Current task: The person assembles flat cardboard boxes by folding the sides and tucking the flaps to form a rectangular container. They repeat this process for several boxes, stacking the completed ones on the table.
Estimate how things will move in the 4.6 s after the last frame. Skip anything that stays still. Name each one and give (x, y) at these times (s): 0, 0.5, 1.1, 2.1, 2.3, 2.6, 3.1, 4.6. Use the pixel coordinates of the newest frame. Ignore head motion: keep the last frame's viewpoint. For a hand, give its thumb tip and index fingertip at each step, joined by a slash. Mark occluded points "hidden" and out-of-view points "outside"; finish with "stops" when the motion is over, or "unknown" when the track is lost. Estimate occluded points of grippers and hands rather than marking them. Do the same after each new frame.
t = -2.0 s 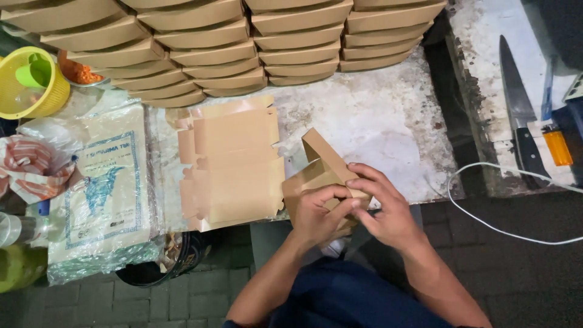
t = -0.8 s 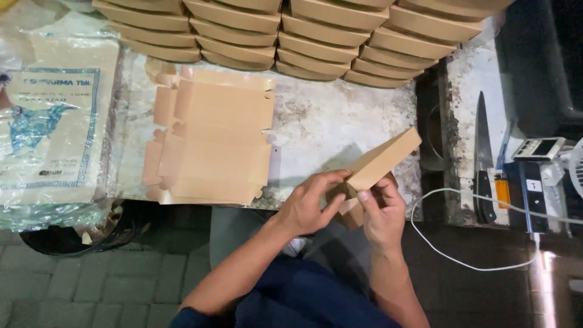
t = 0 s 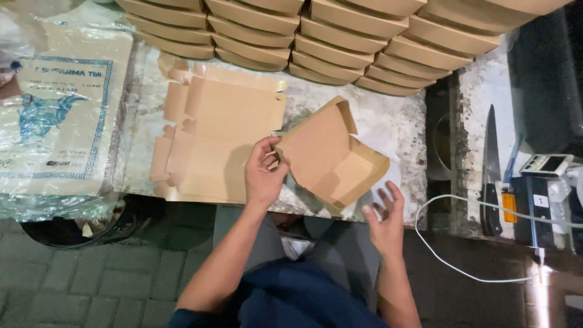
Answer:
brown cardboard food box: (332, 157) (347, 173) (348, 164) hidden hidden outside outside outside
brown cardboard box blank: (221, 135) (221, 135) (221, 135) (221, 135) (221, 135) (221, 135) (221, 135) (222, 149)
left hand: (287, 164)/(280, 140) (313, 203)/(313, 176) (321, 205)/(320, 183) (480, 80)/(549, 59) outside outside outside (260, 188)/(261, 186)
right hand: (366, 206)/(392, 183) (338, 205)/(359, 176) (331, 200)/(335, 188) (383, 194)/(393, 180) (379, 193)/(379, 184) (382, 194)/(377, 189) (382, 195)/(376, 190) (371, 195)/(372, 193)

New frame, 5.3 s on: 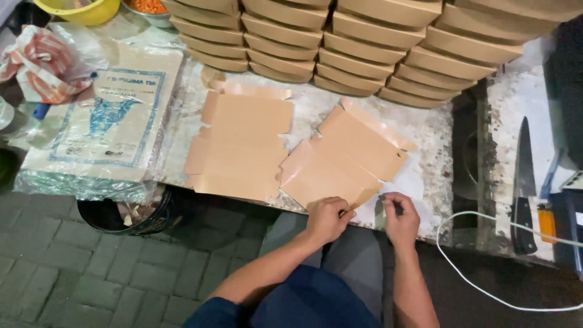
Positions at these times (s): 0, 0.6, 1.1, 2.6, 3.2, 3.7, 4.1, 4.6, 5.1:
brown cardboard box blank: (346, 159) (353, 148) (352, 141) (368, 143) (373, 142) (374, 144) (372, 146) (369, 146) (368, 142)
left hand: (353, 210)/(348, 212) (362, 223)/(358, 211) (364, 216)/(363, 208) (349, 199)/(355, 199) (352, 199)/(358, 198) (348, 200)/(352, 204) (355, 203)/(359, 201) (364, 209)/(360, 215) (334, 207)/(343, 198)
right hand: (387, 199)/(386, 196) (378, 200)/(383, 193) (377, 200)/(375, 194) (354, 214)/(359, 216) (349, 213)/(352, 214) (345, 212)/(361, 212) (345, 216)/(360, 211) (358, 218)/(364, 219) (369, 220)/(376, 226)

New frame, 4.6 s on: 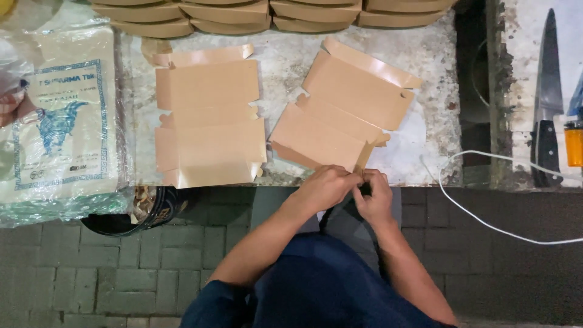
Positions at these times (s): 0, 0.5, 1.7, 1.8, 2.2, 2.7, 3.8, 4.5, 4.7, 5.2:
brown cardboard box blank: (344, 111) (343, 106) (337, 120) (333, 121) (345, 117) (355, 124) (338, 146) (332, 156) (327, 160) (323, 160)
left hand: (355, 179)/(352, 186) (324, 180)/(331, 169) (310, 171)/(318, 163) (309, 177)/(317, 165) (334, 169)/(337, 161) (359, 189)/(359, 161) (363, 185)/(366, 175) (364, 187)/(365, 167) (367, 190)/(365, 166) (371, 185)/(364, 164)
right hand: (354, 183)/(360, 183) (366, 184)/(374, 189) (382, 166)/(386, 165) (382, 169)/(389, 165) (340, 197)/(355, 183) (356, 190)/(380, 173) (382, 197)/(389, 183) (376, 201)/(376, 191) (374, 198)/(373, 191) (378, 193)/(390, 165)

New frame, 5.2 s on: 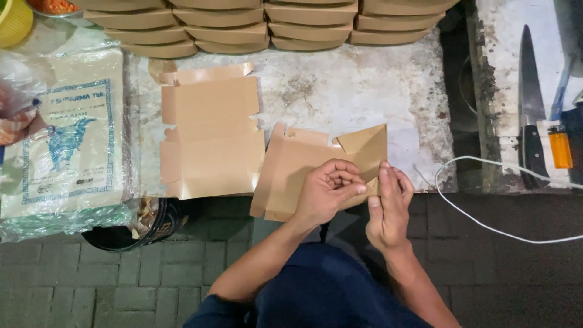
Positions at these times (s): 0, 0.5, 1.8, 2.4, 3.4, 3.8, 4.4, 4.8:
brown cardboard box blank: (321, 166) (316, 168) (316, 140) (323, 145) (330, 148) (327, 146) (351, 163) (353, 161)
left hand: (367, 189)/(359, 169) (363, 185)/(356, 169) (328, 167)/(330, 164) (335, 171)/(336, 165) (349, 182)/(345, 184) (351, 182)/(351, 183) (366, 220)/(358, 224) (363, 204)/(366, 176)
right hand: (374, 196)/(384, 169) (358, 203)/(381, 166) (351, 191)/(349, 187) (352, 198)/(352, 192) (367, 183)/(376, 188) (365, 183)/(373, 186) (421, 187)/(392, 150) (376, 209)/(415, 153)

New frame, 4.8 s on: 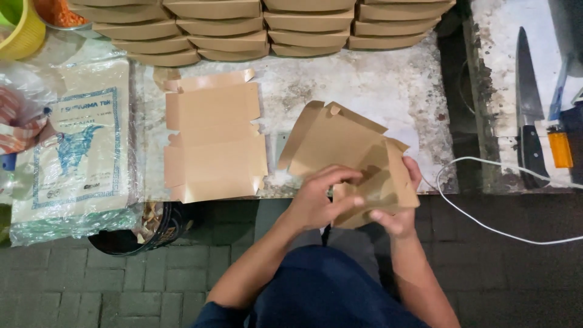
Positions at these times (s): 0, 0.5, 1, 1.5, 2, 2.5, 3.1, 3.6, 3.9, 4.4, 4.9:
brown cardboard box blank: (351, 162) (342, 168) (348, 169) (350, 167) (354, 170) (348, 171) (350, 172) (352, 173) (352, 172) (352, 174) (341, 181)
left hand: (360, 204)/(363, 177) (351, 182)/(354, 170) (355, 188)/(355, 169) (357, 187)/(356, 173) (359, 191)/(358, 176) (358, 191)/(356, 177) (356, 192)/(355, 186) (358, 191)/(358, 184) (355, 191)/(352, 186) (363, 198)/(357, 184) (375, 201)/(380, 176)
right hand: (375, 209)/(412, 154) (351, 223)/(377, 190) (377, 191)/(368, 191) (371, 206)/(362, 189) (382, 192)/(399, 171) (372, 195)/(373, 184) (357, 208)/(364, 192) (369, 207)/(364, 196) (368, 210)/(362, 199) (370, 209)/(373, 177) (379, 200)/(388, 174)

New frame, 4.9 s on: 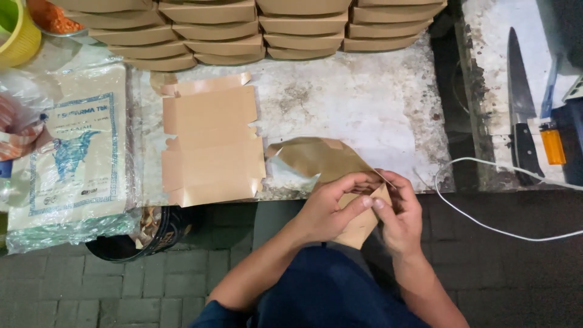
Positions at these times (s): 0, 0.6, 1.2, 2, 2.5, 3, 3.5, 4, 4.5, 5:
brown cardboard box blank: (339, 180) (347, 171) (348, 180) (315, 163) (308, 159) (307, 156) (309, 157) (302, 168) (311, 170) (327, 194)
left hand: (373, 200)/(377, 175) (287, 156)/(275, 138) (301, 155)/(311, 160) (356, 184)/(344, 175) (346, 184)/(342, 185) (342, 181)/(342, 183) (347, 182)/(347, 187) (349, 189)/(350, 189) (350, 193)/(358, 196) (301, 160)/(283, 147)
right hand: (377, 199)/(385, 173) (387, 181)/(391, 161) (401, 193)/(378, 167) (356, 182)/(365, 184) (350, 185)/(354, 180) (350, 188)/(356, 187) (352, 190)/(359, 188) (356, 192)/(355, 187) (350, 191)/(357, 177) (364, 203)/(361, 188)

